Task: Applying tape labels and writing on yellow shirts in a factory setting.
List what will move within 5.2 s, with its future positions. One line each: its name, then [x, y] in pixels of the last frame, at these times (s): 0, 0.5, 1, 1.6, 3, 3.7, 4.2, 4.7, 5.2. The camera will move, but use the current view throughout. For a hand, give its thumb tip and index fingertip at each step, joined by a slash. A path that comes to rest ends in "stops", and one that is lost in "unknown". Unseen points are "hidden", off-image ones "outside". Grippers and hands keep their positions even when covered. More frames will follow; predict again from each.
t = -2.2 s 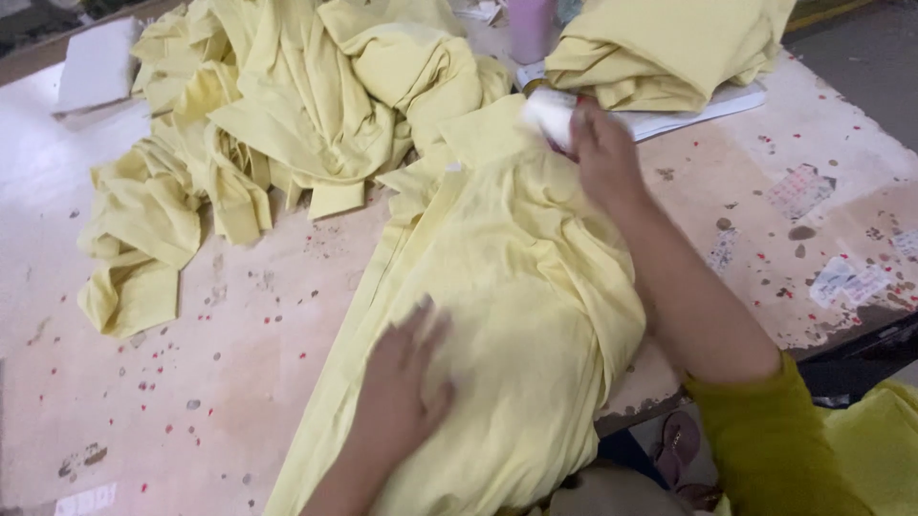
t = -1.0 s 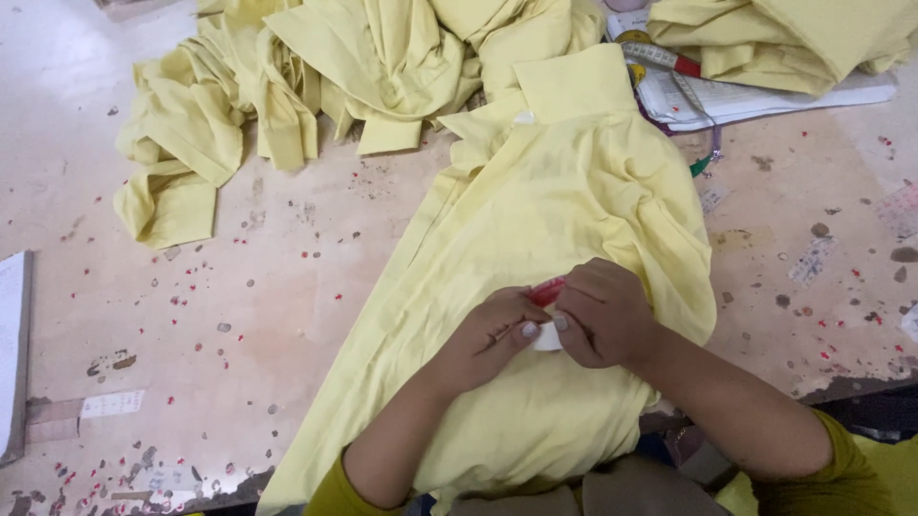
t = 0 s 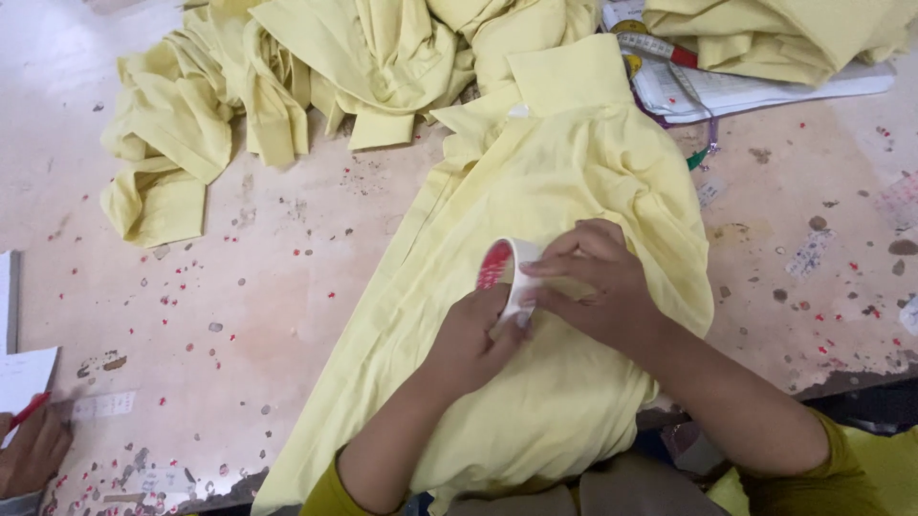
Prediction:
white tape roll with red core: [508, 282] [480, 277] [351, 241] [413, 395] [407, 394] [406, 391] stops
purple pen: [713, 130] [713, 130] [713, 130] [713, 130] [805, 172] [614, 244] [580, 230] stops
small white tape label: hidden [525, 296] [808, 141] [532, 309] [533, 301] [525, 286] stops
left hand: [522, 324]/[522, 323] [513, 320]/[504, 322] [375, 280]/[383, 289] [524, 371]/[525, 306] [524, 306]/[531, 293] [531, 316]/[530, 281] stops
right hand: [528, 298]/[530, 272] [542, 297]/[558, 290] [833, 173]/[823, 150] [522, 300]/[544, 287] [802, 192]/[797, 170] [545, 272]/[564, 263] [528, 283]/[549, 280] stops

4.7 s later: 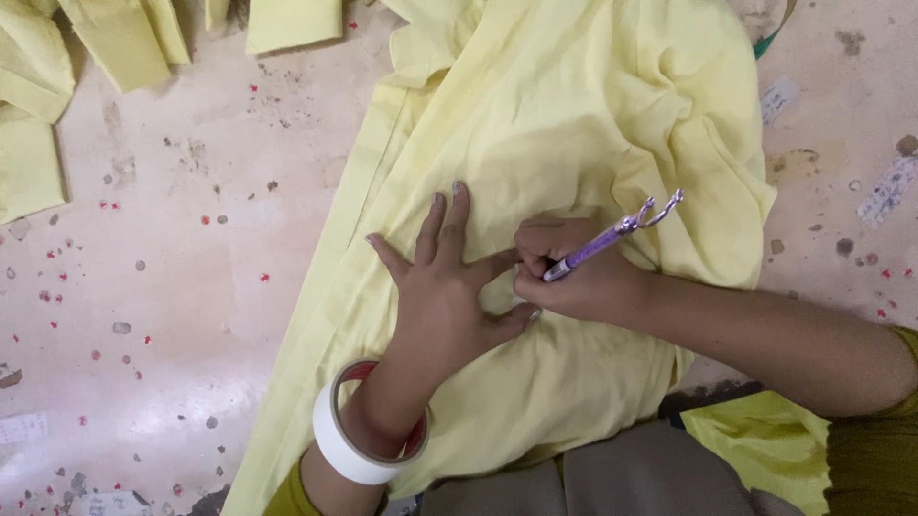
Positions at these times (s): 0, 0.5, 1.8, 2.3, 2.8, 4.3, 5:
purple pen: [608, 238] [614, 234] [619, 219] [622, 221] [623, 223] [625, 247] [629, 241]
right hand: [522, 273]/[554, 275] [528, 271]/[555, 268] [532, 252]/[561, 252] [536, 248]/[562, 250] [537, 243]/[563, 247] [538, 275]/[561, 277] [538, 264]/[568, 268]

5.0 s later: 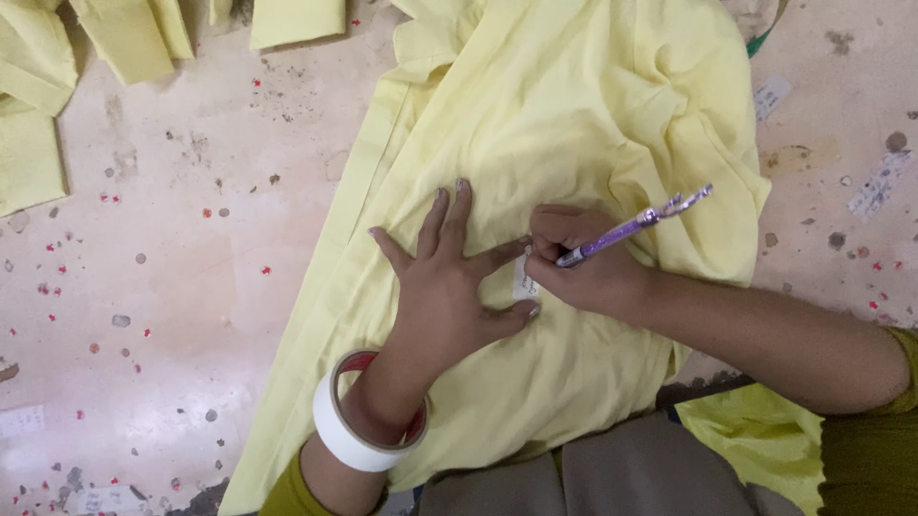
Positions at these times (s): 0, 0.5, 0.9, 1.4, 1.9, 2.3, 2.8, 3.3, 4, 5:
white tape roll with red core: [369, 411] [371, 410] [371, 410] [371, 412] [372, 426] [379, 421] [384, 423] [375, 442] [545, 340] outside
purple pen: [628, 228] [634, 228] [637, 220] [639, 215] outside [811, 56] stops
small white tape label: [524, 278] [524, 278] [524, 278] [524, 278] [524, 278] [524, 278] [524, 278] [524, 278] hidden [339, 396]
yellow collared shirt: [525, 215] [525, 215] [525, 215] [525, 215] [525, 215] [525, 215] [525, 215] [525, 215] [525, 215] [427, 292]
left hand: [533, 312]/[525, 251] [533, 312]/[525, 250] [533, 311]/[525, 250] [532, 313]/[526, 248] [540, 319]/[536, 250] [543, 317]/[544, 254] [547, 312]/[551, 252] [553, 286]/[546, 244] [527, 305]/[552, 287] [73, 439]/[69, 416]
right hand: [538, 253]/[568, 255] [541, 252]/[572, 253] [541, 246]/[571, 250] [542, 238]/[573, 245] outside outside/[866, 11] [823, 4]/outside [430, 515]/outside [539, 386]/[512, 322] [841, 14]/[867, 2]

